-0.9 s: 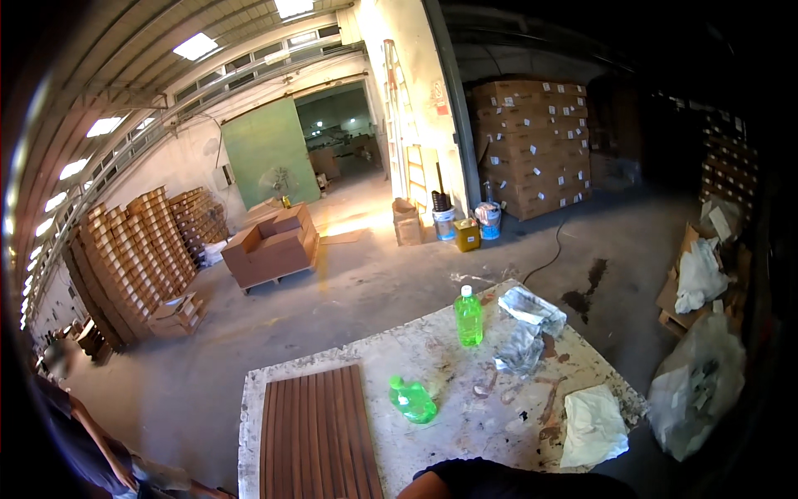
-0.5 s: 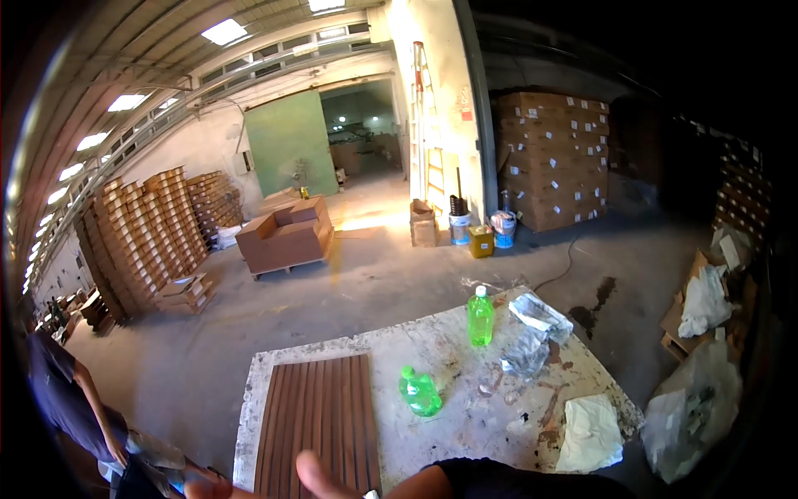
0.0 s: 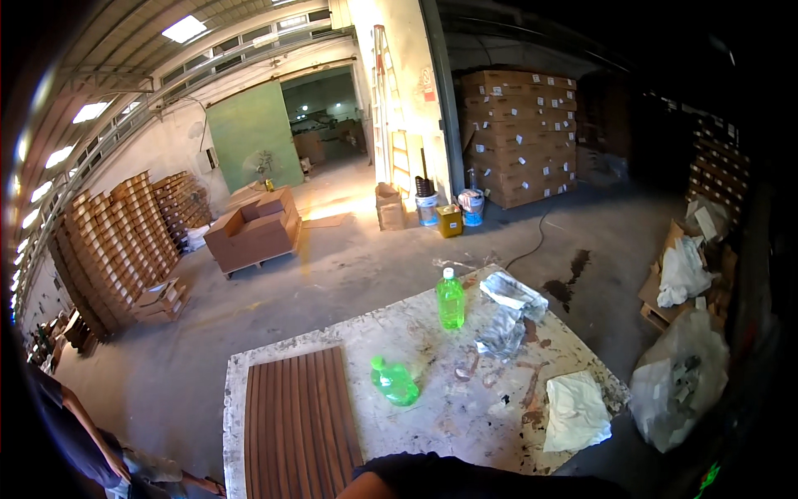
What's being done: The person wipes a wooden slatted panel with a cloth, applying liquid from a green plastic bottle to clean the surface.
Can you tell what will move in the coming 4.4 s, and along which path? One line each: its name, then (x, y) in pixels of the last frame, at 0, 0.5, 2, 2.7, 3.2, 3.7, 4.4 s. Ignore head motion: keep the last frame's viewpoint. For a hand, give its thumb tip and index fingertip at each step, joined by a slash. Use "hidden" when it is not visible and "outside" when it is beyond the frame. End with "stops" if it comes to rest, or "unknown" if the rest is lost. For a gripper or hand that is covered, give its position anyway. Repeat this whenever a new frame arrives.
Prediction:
white folded cloth: hidden hidden (326, 366) outside (334, 453) (323, 393) (324, 398)
right hand: outside (352, 465)/(342, 439) (367, 451)/(359, 429) (364, 446)/(357, 416) (360, 450)/(358, 420) (355, 448)/(355, 416) (358, 443)/(361, 415)

